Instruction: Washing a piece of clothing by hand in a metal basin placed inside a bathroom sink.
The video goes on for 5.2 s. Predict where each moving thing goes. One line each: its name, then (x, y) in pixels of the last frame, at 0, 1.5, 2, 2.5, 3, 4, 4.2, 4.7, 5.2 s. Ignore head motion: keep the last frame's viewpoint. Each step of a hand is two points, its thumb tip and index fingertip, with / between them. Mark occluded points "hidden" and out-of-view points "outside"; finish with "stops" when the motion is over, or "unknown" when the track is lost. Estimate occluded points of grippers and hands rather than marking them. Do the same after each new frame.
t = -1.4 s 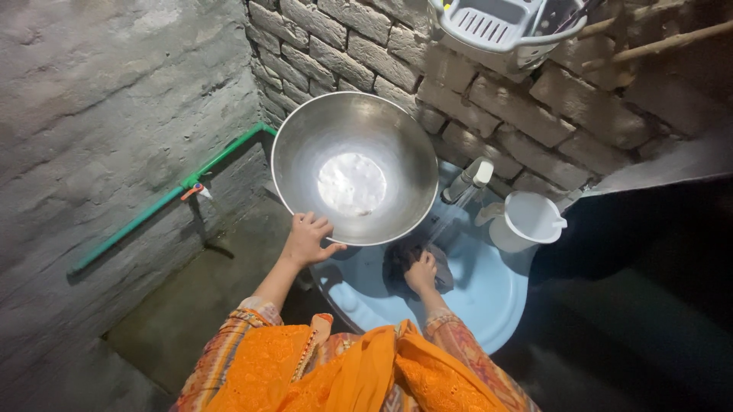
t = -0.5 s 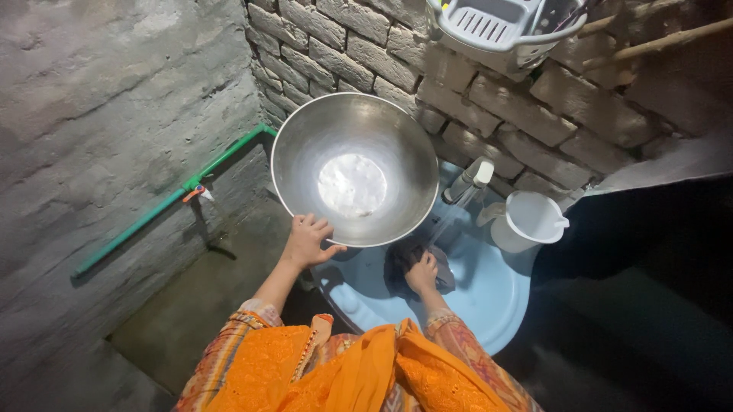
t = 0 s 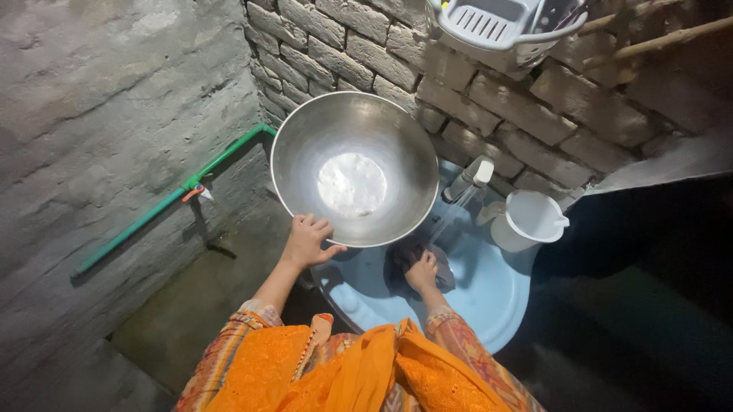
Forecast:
grey and navy garment: (416, 267) (417, 266) (417, 266) (418, 267) (418, 268) (414, 269) (418, 262) (417, 265) (501, 197)
right hand: (404, 265)/(408, 251) (405, 265)/(409, 253) (404, 264)/(408, 252) (406, 264)/(411, 252) (407, 265)/(411, 252) (419, 246)/(427, 241) (439, 218)/(435, 221) (444, 230)/(442, 228) (604, 148)/(607, 164)

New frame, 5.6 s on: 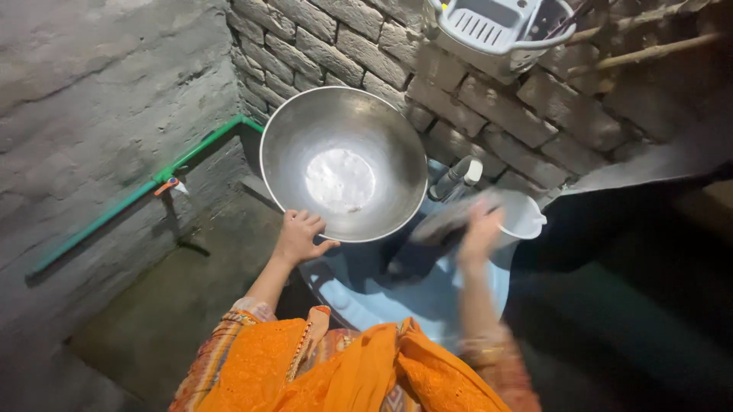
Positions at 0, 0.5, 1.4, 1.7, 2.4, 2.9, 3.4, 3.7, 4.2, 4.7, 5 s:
grey and navy garment: (435, 232) (437, 224) (398, 261) (398, 261) (460, 207) (398, 255) (445, 224) (475, 207) (404, 261) (478, 198) (390, 265)
right hand: (475, 207)/(483, 207) (495, 191)/(493, 190) (424, 221)/(425, 210) (418, 217)/(415, 217) (509, 179)/(503, 172) (424, 256)/(427, 256) (488, 182)/(486, 203) (528, 160)/(520, 172) (429, 238)/(432, 243) (541, 161)/(531, 175) (395, 272)/(396, 266)

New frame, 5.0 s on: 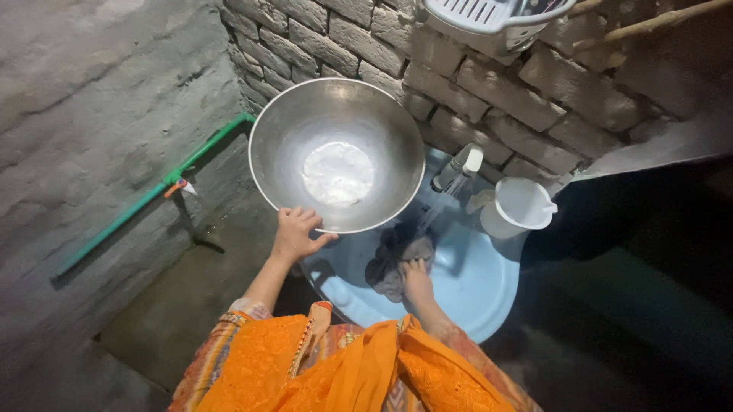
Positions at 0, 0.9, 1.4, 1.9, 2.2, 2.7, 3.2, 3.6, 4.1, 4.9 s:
grey and navy garment: (399, 260) (428, 232) (435, 244) (448, 235) (452, 229) (449, 226) (456, 242) (453, 261) (455, 266) (463, 263)
left hand: (336, 238)/(316, 230) (341, 245)/(330, 217) (398, 287)/(389, 246) (415, 219)/(420, 219) (430, 222)/(433, 224) (437, 220)/(430, 197) (446, 254)/(468, 238) (451, 293)/(470, 294) (448, 291)/(469, 291) (427, 240)/(427, 209)
right hand: (404, 267)/(405, 260) (458, 218)/(459, 215) (463, 222)/(453, 215) (505, 264)/(504, 261) (494, 250)/(459, 224) (485, 217)/(459, 206) (443, 215)/(429, 207) (416, 238)/(418, 240) (423, 241)/(422, 237) (499, 257)/(478, 244)

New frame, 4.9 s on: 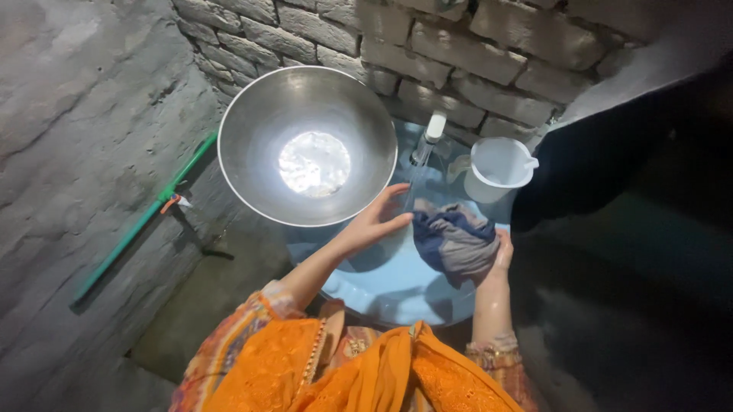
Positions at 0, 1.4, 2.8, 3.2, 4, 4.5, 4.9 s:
large steel basin: (307, 147) (333, 172) (315, 162) (320, 149) (331, 183) (374, 217) (374, 231)
grey and navy garment: (456, 239) (472, 270) (433, 280) (374, 277) (475, 286) (516, 274) (451, 248)
left hand: (409, 221)/(408, 189) (296, 233)/(300, 235) (264, 236)/(236, 194) (265, 227)/(233, 192) (282, 248)/(276, 234) (324, 268)/(318, 248) (328, 280)/(326, 262)
right hand: (497, 227)/(473, 217) (518, 258)/(517, 258) (474, 263)/(472, 258) (415, 251)/(402, 244) (522, 281)/(515, 268) (575, 278)/(568, 264) (495, 226)/(493, 219)

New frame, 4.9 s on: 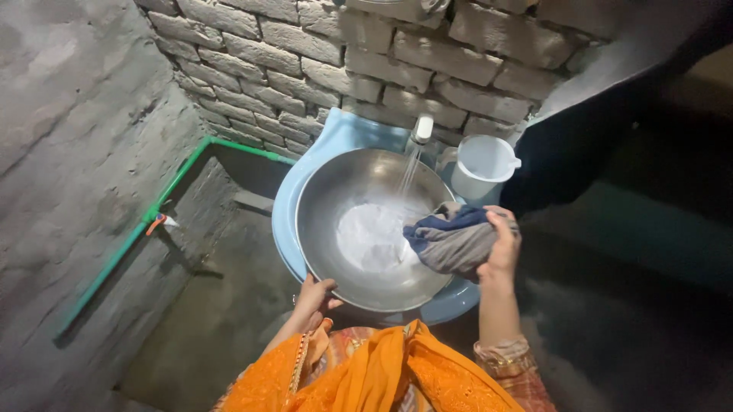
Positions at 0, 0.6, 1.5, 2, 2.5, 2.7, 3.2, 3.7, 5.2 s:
grey and navy garment: (452, 239) (369, 249) stops
left hand: (333, 282)/(328, 266) (332, 277)/(327, 270) (164, 394)/(160, 390) (167, 375)/(160, 371) (177, 367)/(171, 361) (172, 369)/(166, 363) (294, 290)/(278, 271) (312, 272)/(300, 239) (281, 222)/(285, 210)
right hand: (492, 214)/(490, 208) (389, 190)/(393, 186) (432, 154)/(426, 155) (433, 144)/(428, 144) (437, 136)/(430, 141) (408, 135)/(398, 136) (439, 138)/(432, 140) (336, 187)/(330, 194) (406, 165)/(402, 168)

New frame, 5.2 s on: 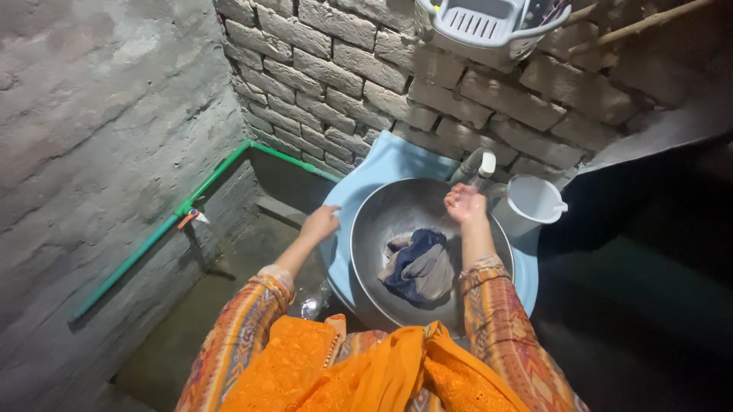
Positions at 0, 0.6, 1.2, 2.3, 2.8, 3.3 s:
grey and navy garment: (417, 267) (417, 267) (417, 267) (417, 267) (420, 260) (490, 171)
left hand: (337, 221)/(340, 211) (326, 287)/(327, 277) (342, 308)/(344, 293) (441, 209)/(447, 207) (414, 266)/(411, 257) (454, 101)/(453, 102)
right hand: (463, 185)/(459, 188) (333, 210)/(339, 216) (341, 211)/(333, 208) (456, 205)/(447, 201) (453, 246)/(460, 239) (573, 112)/(569, 95)

